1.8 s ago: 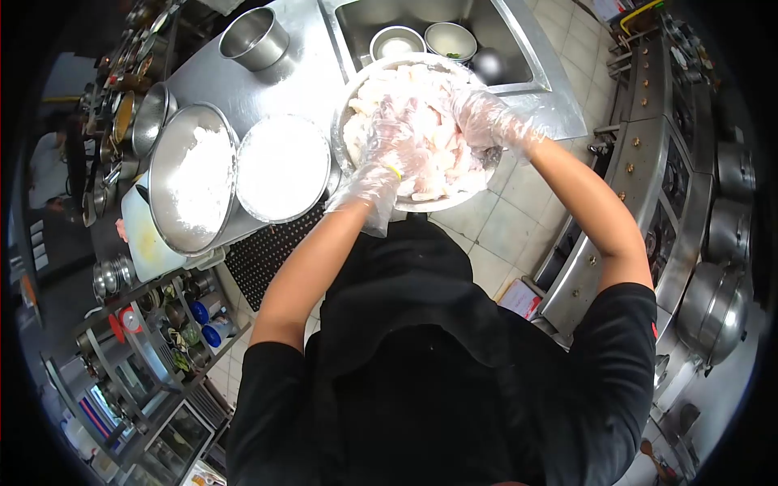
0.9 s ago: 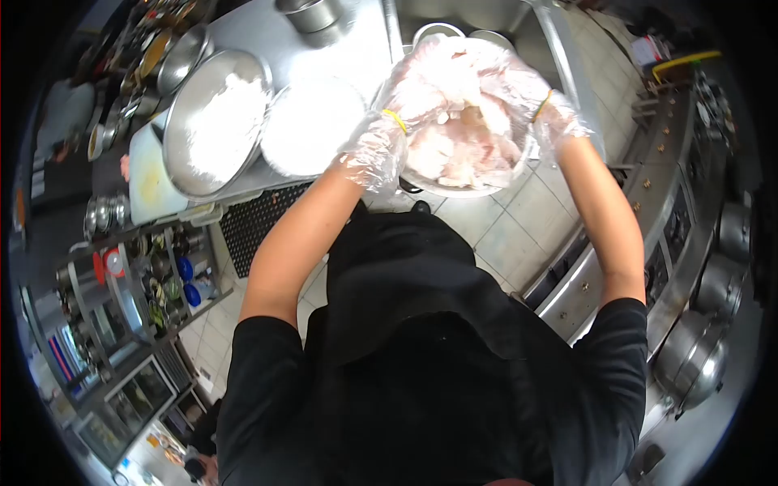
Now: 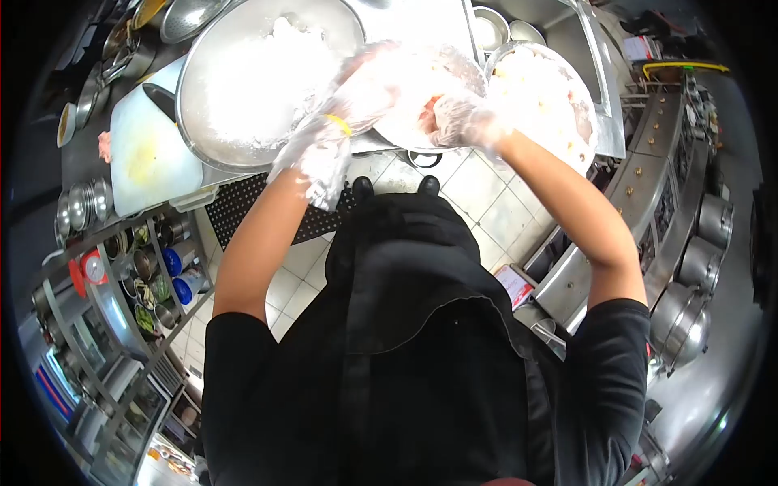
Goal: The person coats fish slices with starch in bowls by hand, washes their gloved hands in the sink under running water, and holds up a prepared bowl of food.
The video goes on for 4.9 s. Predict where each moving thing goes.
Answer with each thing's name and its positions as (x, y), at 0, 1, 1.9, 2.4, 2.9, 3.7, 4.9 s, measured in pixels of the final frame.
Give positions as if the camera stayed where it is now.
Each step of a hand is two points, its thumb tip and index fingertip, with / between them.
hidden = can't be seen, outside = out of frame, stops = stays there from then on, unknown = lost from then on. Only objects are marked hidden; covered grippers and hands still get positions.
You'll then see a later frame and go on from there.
handful of fish slices: (413, 97) (413, 113) (416, 107) (421, 98) stops
left hand: (397, 92)/(399, 66) (254, 114)/(247, 97) (250, 118)/(244, 98) (294, 108)/(288, 92) (447, 115)/(426, 104) (427, 122)/(422, 117) (425, 114)/(419, 102)
right hand: (435, 122)/(430, 116) (406, 114)/(402, 99) (425, 107)/(418, 89) (428, 84)/(417, 68) (427, 71)/(415, 76) (444, 76)/(435, 73) (470, 83)/(461, 70)

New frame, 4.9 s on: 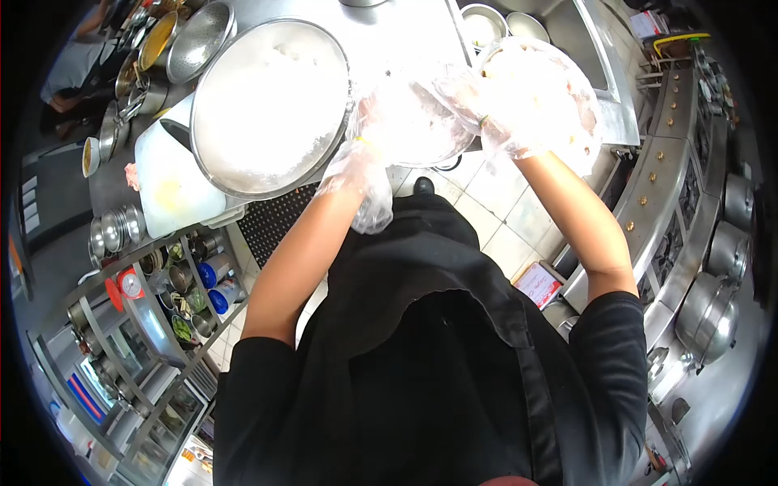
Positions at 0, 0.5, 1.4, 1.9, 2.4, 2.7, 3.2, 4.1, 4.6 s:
handful of fish slices: (411, 112) (429, 108) (418, 121) (420, 125) (415, 113) (421, 119) (422, 89) (274, 110) (274, 110)
left hand: (414, 129)/(409, 117) (413, 107)/(411, 96) (414, 105)/(407, 102) (426, 131)/(419, 116) (396, 104)/(395, 97) (426, 122)/(419, 108) (410, 116)/(410, 100) (197, 112)/(198, 101) (174, 103)/(195, 77)
right hand: (448, 94)/(441, 81) (419, 90)/(414, 72) (414, 108)/(404, 91) (431, 123)/(429, 121) (441, 104)/(430, 89) (421, 114)/(416, 98) (409, 87)/(400, 80) (402, 89)/(394, 74) (459, 71)/(453, 45)

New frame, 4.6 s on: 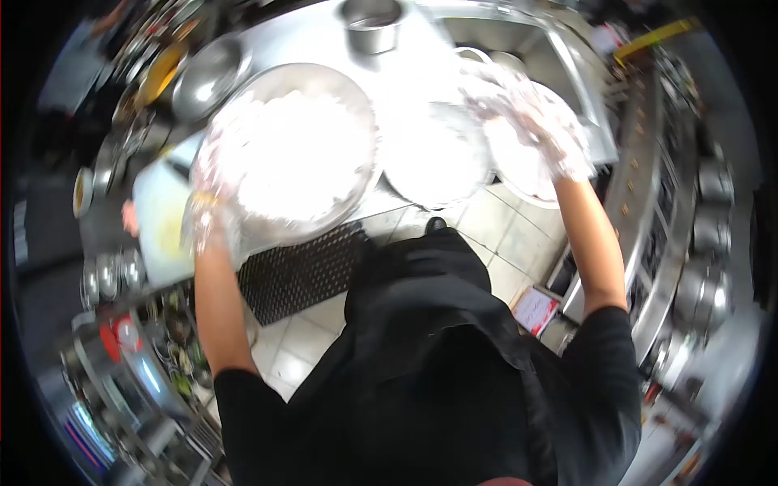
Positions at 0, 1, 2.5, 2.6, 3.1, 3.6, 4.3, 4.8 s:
left hand: (208, 133)/(226, 110) (558, 67)/(542, 44) (519, 81)/(513, 80) (512, 83)/(508, 82) (519, 52)/(523, 50) (525, 50)/(517, 51) (517, 17)/(501, 10) (522, 59)/(501, 32)
right hand: (486, 118)/(478, 94) (537, 29)/(525, 28) (504, 78)/(500, 79) (524, 72)/(521, 73) (531, 60)/(518, 63) (512, 73)/(504, 77) (537, 59)/(525, 62) (543, 93)/(526, 85)

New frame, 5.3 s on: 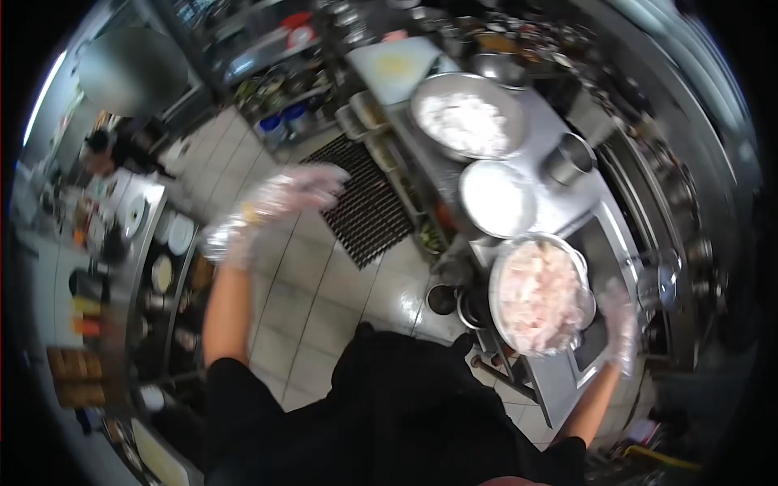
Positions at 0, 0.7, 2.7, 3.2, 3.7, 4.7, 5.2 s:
white bowl of noodles and vegetables: hidden outside (406, 11) (407, 9) (403, 1) (261, 13) (279, 16)
left hand: (329, 202)/(341, 174) (226, 180)/(242, 185) outside outside outside (236, 24)/(234, 29) (270, 30)/(263, 37)
right hand: (608, 302)/(614, 292) (228, 113)/(230, 110) outside (411, 4)/(419, 0) outside (273, 6)/(263, 17) (281, 11)/(272, 21)

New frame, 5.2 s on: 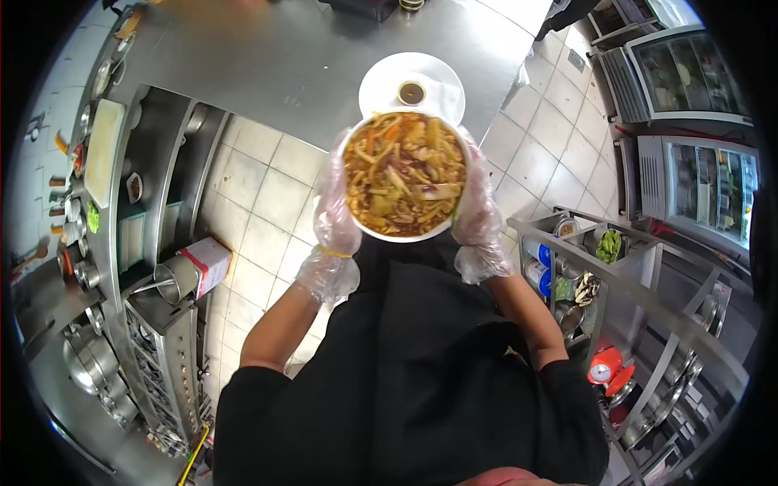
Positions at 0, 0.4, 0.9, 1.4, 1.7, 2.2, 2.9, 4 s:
white bowl of noodles and vegetables: (405, 175) (402, 175) (412, 123) (388, 155) (345, 127) (341, 113) (339, 115) (432, 103)
small cup of dark sauce: (411, 94) (411, 94) (411, 94) (411, 94) (411, 94) (443, 78) (485, 64) (481, 48)
left hand: (334, 165)/(354, 141) (340, 166)/(357, 149) (344, 110)/(356, 103) (322, 146)/(334, 136) (286, 139)/(298, 129) (269, 126)/(283, 115) (258, 149)/(268, 133) (371, 93)/(385, 79)
right hand: (481, 164)/(461, 136) (462, 150)/(446, 143) (475, 102)/(464, 96) (428, 143)/(431, 115) (389, 118)/(391, 91) (438, 93)/(429, 76) (476, 74)/(484, 59) (509, 79)/(477, 82)

